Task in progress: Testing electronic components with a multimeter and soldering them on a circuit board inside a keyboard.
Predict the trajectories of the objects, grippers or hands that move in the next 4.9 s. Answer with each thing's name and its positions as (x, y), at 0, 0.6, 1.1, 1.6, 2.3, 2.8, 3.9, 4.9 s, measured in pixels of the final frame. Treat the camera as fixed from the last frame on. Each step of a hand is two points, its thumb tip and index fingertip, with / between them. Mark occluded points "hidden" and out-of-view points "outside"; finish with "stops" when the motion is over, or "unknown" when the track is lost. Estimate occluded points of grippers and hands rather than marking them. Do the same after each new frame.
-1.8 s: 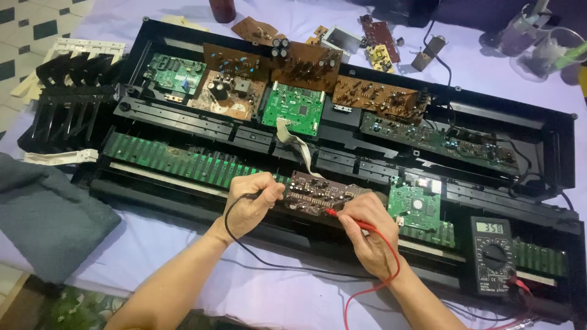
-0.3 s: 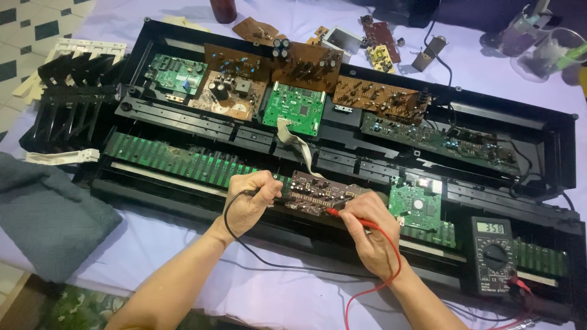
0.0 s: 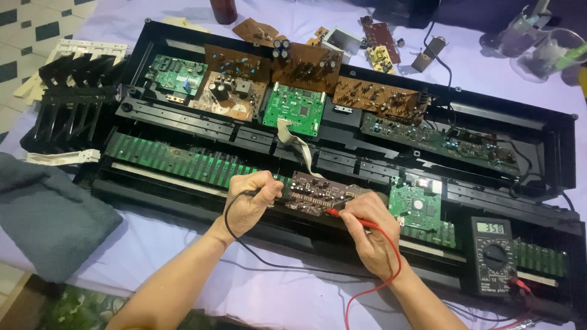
left hand: (280, 182)/(276, 202) (274, 177)/(274, 201) (280, 184)/(272, 203) (282, 185)/(272, 206) (292, 189)/(281, 206) (292, 190)/(282, 204) (291, 188)/(284, 202) (294, 195)/(284, 202)
right hand: (345, 213)/(345, 223) (345, 214)/(344, 221) (344, 214)/(343, 219) (346, 214)/(344, 220) (342, 218)/(338, 215) (337, 217)/(340, 215) (337, 224)/(338, 220) (338, 224)/(336, 219)

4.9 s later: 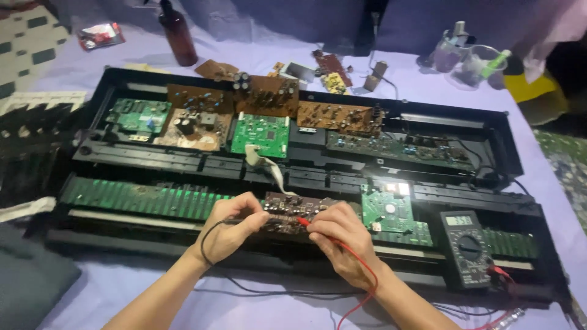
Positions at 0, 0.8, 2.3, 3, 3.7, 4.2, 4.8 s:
left hand: (266, 215)/(258, 224) (272, 220)/(261, 226) (272, 220)/(262, 224) (261, 208)/(252, 222) (255, 205)/(253, 223) (247, 202)/(242, 225) (247, 209)/(234, 228)

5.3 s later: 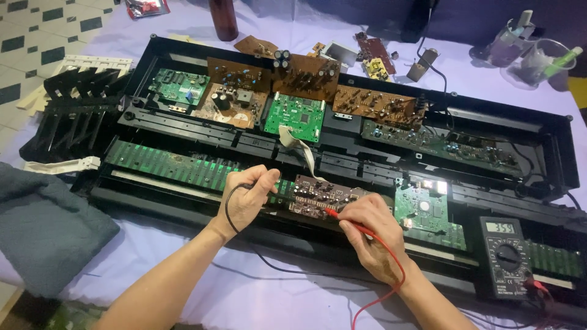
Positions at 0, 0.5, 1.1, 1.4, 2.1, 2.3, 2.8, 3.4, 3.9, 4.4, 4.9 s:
black multimeter probe: (268, 192) (271, 199) (270, 212) (269, 208) (262, 201) (263, 201) (262, 201) (266, 203) (266, 199) stops
left hand: (276, 171)/(268, 197) (282, 187)/(261, 207) (292, 208)/(269, 216) (288, 204)/(266, 215) (275, 187)/(252, 206) (276, 186)/(253, 205) (274, 186)/(256, 205) (279, 192)/(259, 209) (277, 187)/(259, 205) (275, 182)/(259, 204) (276, 183)/(267, 202)

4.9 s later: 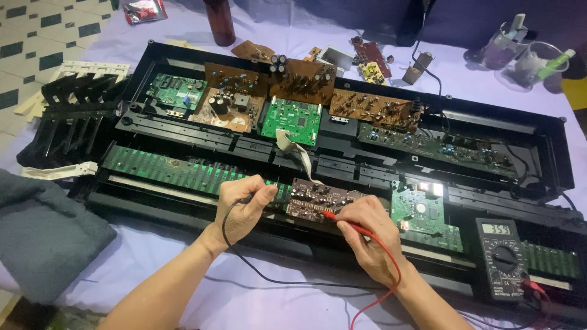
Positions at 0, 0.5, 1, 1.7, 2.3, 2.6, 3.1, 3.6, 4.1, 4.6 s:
left hand: (273, 186)/(264, 206) (278, 189)/(271, 200) (274, 186)/(275, 203) (279, 189)/(279, 204) (275, 185)/(278, 199) (275, 186)/(278, 199) (277, 187)/(278, 201) (278, 189)/(279, 203) stops

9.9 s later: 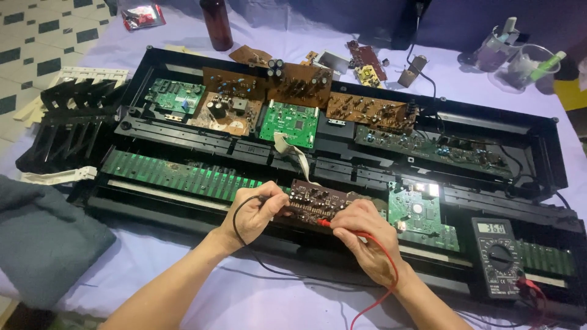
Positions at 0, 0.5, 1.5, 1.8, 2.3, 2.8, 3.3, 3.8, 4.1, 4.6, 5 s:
red multimeter probe: (342, 229) (341, 231) (341, 231) (341, 231) (341, 230) (341, 231) (348, 230) (354, 229) (356, 228) (357, 225) (358, 224)
right hand: (336, 232)/(332, 230) (334, 233)/(332, 231) (335, 234)/(332, 230) (334, 234)/(332, 232) (334, 234)/(332, 232) (332, 236)/(330, 230) (340, 229)/(338, 232) (344, 227)/(343, 229) (349, 226)/(345, 230) (348, 224)/(345, 224) (352, 223)/(349, 223)

